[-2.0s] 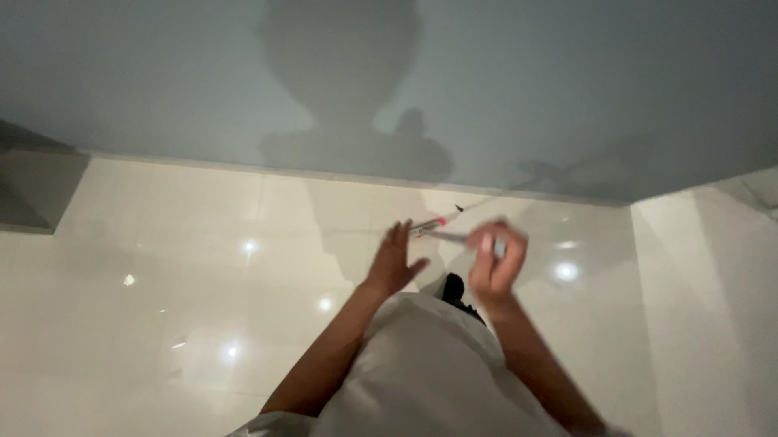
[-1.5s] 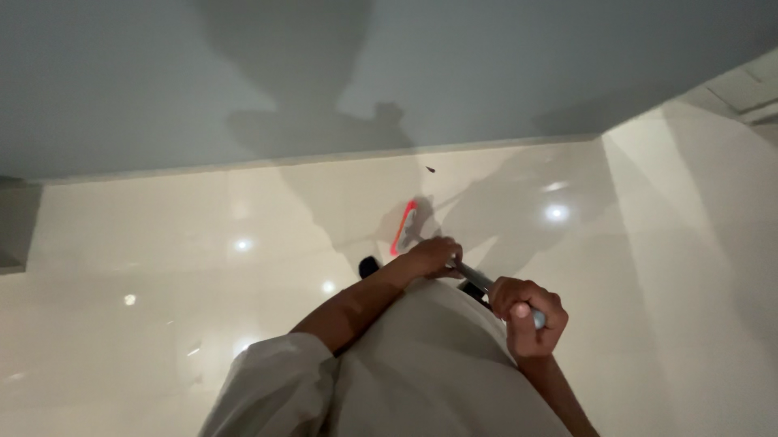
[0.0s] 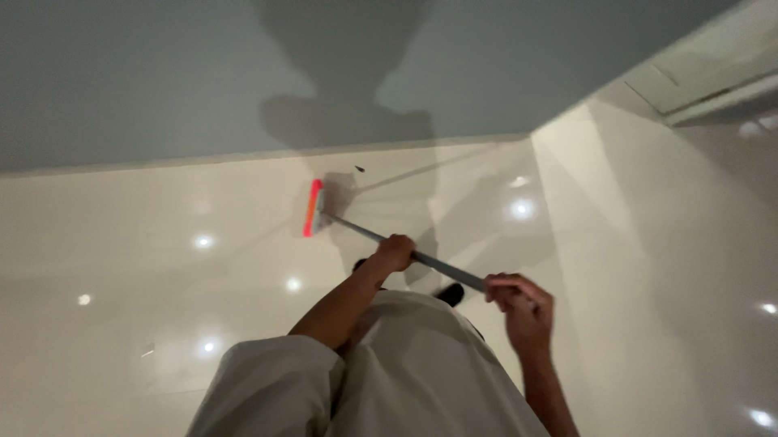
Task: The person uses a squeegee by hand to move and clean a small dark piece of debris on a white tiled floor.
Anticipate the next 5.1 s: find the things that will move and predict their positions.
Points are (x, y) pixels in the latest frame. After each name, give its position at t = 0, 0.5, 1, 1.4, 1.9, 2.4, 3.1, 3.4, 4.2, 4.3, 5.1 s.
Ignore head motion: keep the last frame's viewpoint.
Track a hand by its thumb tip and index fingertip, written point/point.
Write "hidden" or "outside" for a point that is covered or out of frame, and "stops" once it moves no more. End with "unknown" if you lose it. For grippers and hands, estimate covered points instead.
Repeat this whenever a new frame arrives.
pink broom with gray handle: (372, 235) (485, 236) (392, 233) (388, 243) (447, 250) (356, 239) (473, 219) (448, 198) (381, 215) (444, 211) (411, 197)
left hand: (414, 260)/(406, 258) (520, 275)/(512, 269) (432, 244)/(424, 242) (431, 256)/(425, 254) (517, 270)/(501, 263) (408, 239)/(401, 236) (499, 214)/(489, 216) (487, 214)/(487, 213) (435, 210)/(428, 208) (456, 212)/(454, 210) (464, 209)/(449, 209)
right hand: (512, 290)/(490, 282) (536, 297)/(520, 267) (502, 256)/(480, 247) (535, 281)/(509, 266) (550, 276)/(527, 252) (462, 260)/(437, 248) (525, 210)/(491, 188) (476, 207)/(454, 185) (484, 207)/(467, 176) (494, 212)/(470, 192) (514, 195)/(498, 178)

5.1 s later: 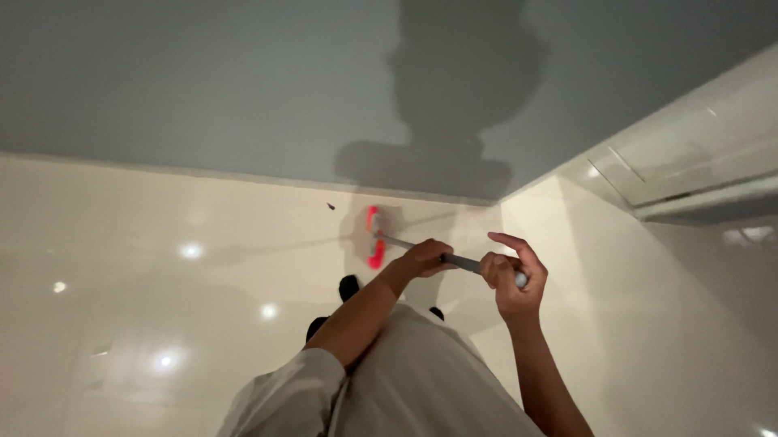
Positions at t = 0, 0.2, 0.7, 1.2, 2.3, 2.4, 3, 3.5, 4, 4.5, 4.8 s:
pink broom with gray handle: (408, 246) (378, 252) (382, 266) (475, 254) (365, 236) (366, 235) (461, 283) (388, 274) (358, 260) (397, 284) (433, 283)
left hand: (455, 267)/(441, 265) (425, 268)/(415, 264) (441, 280)/(431, 276) (494, 263)/(485, 262) (401, 253)/(397, 250) (405, 253)/(399, 251) (480, 292)/(470, 292) (438, 291)/(427, 289) (397, 277)/(391, 275) (450, 304)/(440, 302) (474, 308)/(475, 309)
right hand: (503, 256)/(491, 238) (477, 259)/(461, 241) (490, 265)/(469, 256) (490, 250)/(475, 227) (436, 258)/(418, 250) (446, 259)/(429, 249) (483, 275)/(460, 256) (464, 274)/(447, 266) (443, 272)/(425, 270) (475, 292)/(455, 280) (459, 298)/(443, 285)

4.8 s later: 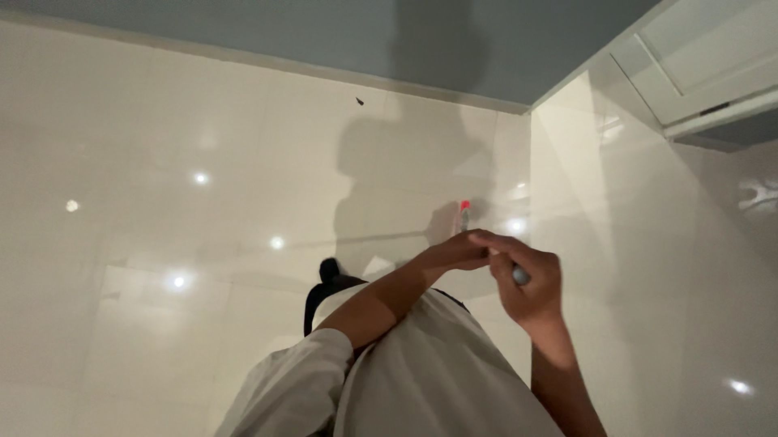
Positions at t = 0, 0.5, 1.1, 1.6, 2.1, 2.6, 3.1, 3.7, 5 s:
pink broom with gray handle: (464, 226) (444, 226) (388, 215) (413, 236) (457, 246) (412, 234) (405, 232) (504, 246) (398, 240)
left hand: (505, 253)/(505, 253) (468, 255)/(466, 251) (425, 231)/(415, 231) (464, 260)/(454, 257) (494, 279)/(493, 275) (451, 259)/(443, 256) (449, 251)/(438, 250) (515, 286)/(511, 285) (443, 266)/(432, 264)
right hand: (497, 252)/(479, 236) (518, 256)/(505, 233) (476, 233)/(459, 220) (527, 255)/(509, 247) (503, 265)/(496, 247) (509, 244)/(500, 231) (519, 237)/(497, 233) (516, 280)/(503, 261) (525, 249)/(504, 246)

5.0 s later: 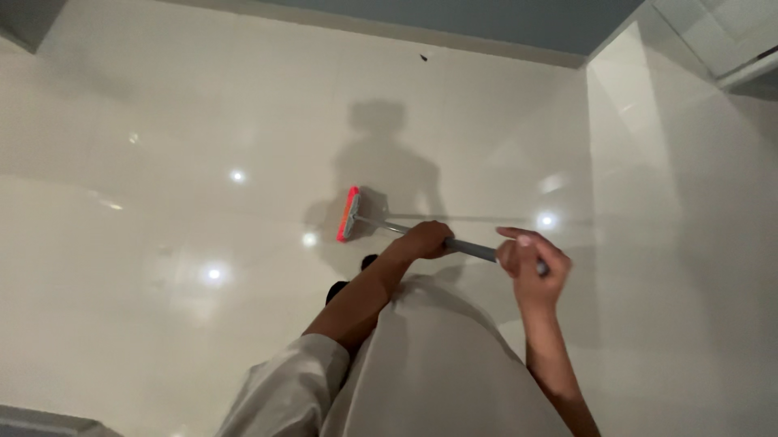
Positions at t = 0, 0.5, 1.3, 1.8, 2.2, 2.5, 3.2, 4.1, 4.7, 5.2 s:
pink broom with gray handle: (401, 229) (453, 235) (428, 236) (399, 234) (419, 224) (469, 229) (422, 232) (436, 232) (452, 249) (424, 241)
left hand: (454, 250)/(443, 249) (500, 267)/(485, 267) (464, 260)/(459, 256) (446, 248)/(438, 246) (471, 249)/(462, 249) (515, 264)/(516, 258) (459, 255)/(452, 251) (483, 264)/(474, 262) (498, 282)/(484, 279) (469, 269)/(461, 267)
right hand: (523, 233)/(502, 230) (498, 269)/(486, 256) (509, 237)/(493, 228) (513, 218)/(495, 211) (554, 221)/(536, 209) (530, 227)/(515, 216) (512, 220)/(495, 214) (531, 233)/(513, 222) stops

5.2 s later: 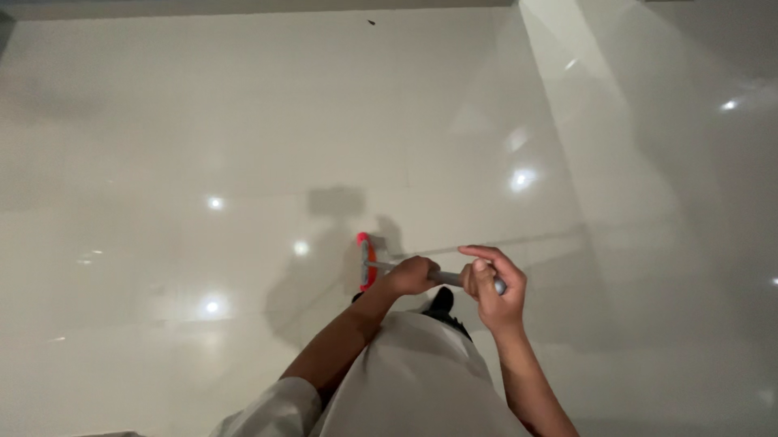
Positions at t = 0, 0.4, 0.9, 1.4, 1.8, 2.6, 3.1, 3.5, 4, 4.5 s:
pink broom with gray handle: (389, 267) (368, 268) (409, 259) (427, 266) (400, 263) (367, 271) (433, 276) (435, 268) (396, 269) (389, 271)
left hand: (440, 283)/(432, 280) (419, 284)/(407, 283) (461, 288)/(457, 285) (470, 296)/(470, 296) (450, 286)/(441, 285) (421, 291)/(408, 291) (492, 313)/(480, 307) (473, 307)/(465, 303) (439, 299)/(432, 293) (433, 296)/(422, 295)
right hand: (478, 261)/(462, 253) (471, 261)/(453, 254) (520, 285)/(495, 267) (450, 278)/(442, 281) (464, 272)/(447, 275) (494, 278)/(472, 276) (514, 285)/(501, 266) (481, 293)/(470, 278) (487, 281)/(475, 267) (508, 287)/(493, 271)

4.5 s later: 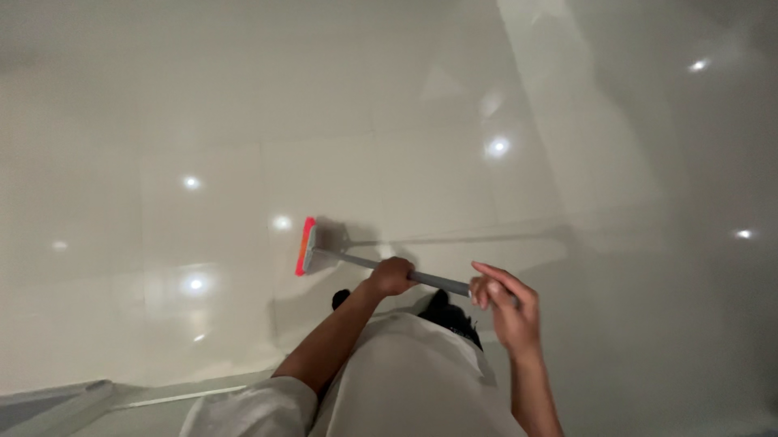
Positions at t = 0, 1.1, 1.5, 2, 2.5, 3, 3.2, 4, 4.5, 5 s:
pink broom with gray handle: (370, 265) (402, 260) (374, 252) (354, 255) (418, 256) (404, 242) (389, 244) (368, 254) (447, 227) (383, 230)
left hand: (419, 284)/(408, 283) (454, 276)/(447, 271) (418, 268)/(410, 267) (406, 272)/(398, 271) (484, 286)/(474, 282) (455, 268)/(448, 263) (438, 263)/(428, 262) (438, 260)/(428, 259) (502, 248)/(501, 243) (441, 243)/(428, 243)
right hand: (489, 282)/(474, 265) (477, 270)/(458, 250) (457, 263)/(441, 240) (454, 266)/(436, 257) (485, 270)/(465, 253) (474, 265)/(452, 255) (464, 258)/(442, 247) (508, 243)/(491, 227) (483, 241)/(470, 236) (471, 236)/(450, 228)

